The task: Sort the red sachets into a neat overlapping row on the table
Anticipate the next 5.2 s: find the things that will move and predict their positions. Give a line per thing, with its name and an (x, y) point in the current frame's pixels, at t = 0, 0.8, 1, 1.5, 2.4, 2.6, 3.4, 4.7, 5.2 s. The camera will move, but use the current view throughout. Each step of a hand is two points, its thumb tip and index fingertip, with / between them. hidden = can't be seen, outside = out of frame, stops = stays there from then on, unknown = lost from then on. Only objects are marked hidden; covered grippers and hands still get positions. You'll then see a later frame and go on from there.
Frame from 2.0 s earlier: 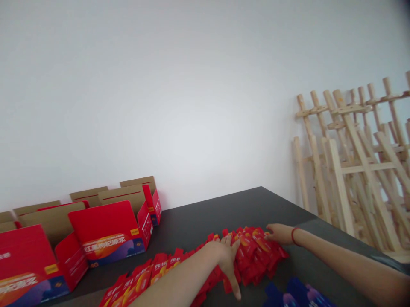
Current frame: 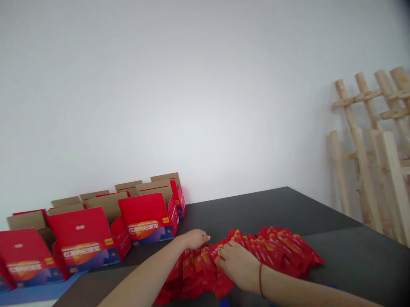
row of red sachets: (234, 260) (231, 261) (234, 261) (231, 263) (230, 262) (227, 260) (224, 261) (220, 259) (219, 262)
left hand: (212, 239)/(205, 246) (184, 243)/(182, 251) (189, 252)/(186, 249) (213, 246)/(211, 246) (221, 244)/(222, 238) (234, 235)/(231, 231) (240, 296)/(240, 248) (240, 286)/(245, 260) outside/(236, 303)
right hand: (223, 272)/(221, 265) (204, 295)/(198, 265) (205, 283)/(200, 264) (224, 274)/(222, 256) (250, 282)/(237, 245) (263, 288)/(246, 247) (270, 268)/(258, 238) (284, 240)/(286, 236) outside

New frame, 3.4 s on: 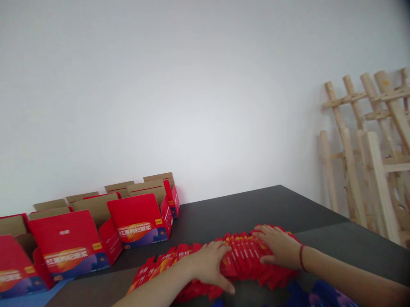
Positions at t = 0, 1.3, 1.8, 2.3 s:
left hand: (233, 297)/(234, 248) (233, 286)/(238, 259) outside/(229, 303) (230, 305)/(233, 301)
right hand: (263, 266)/(252, 237) (277, 237)/(279, 234) outside outside

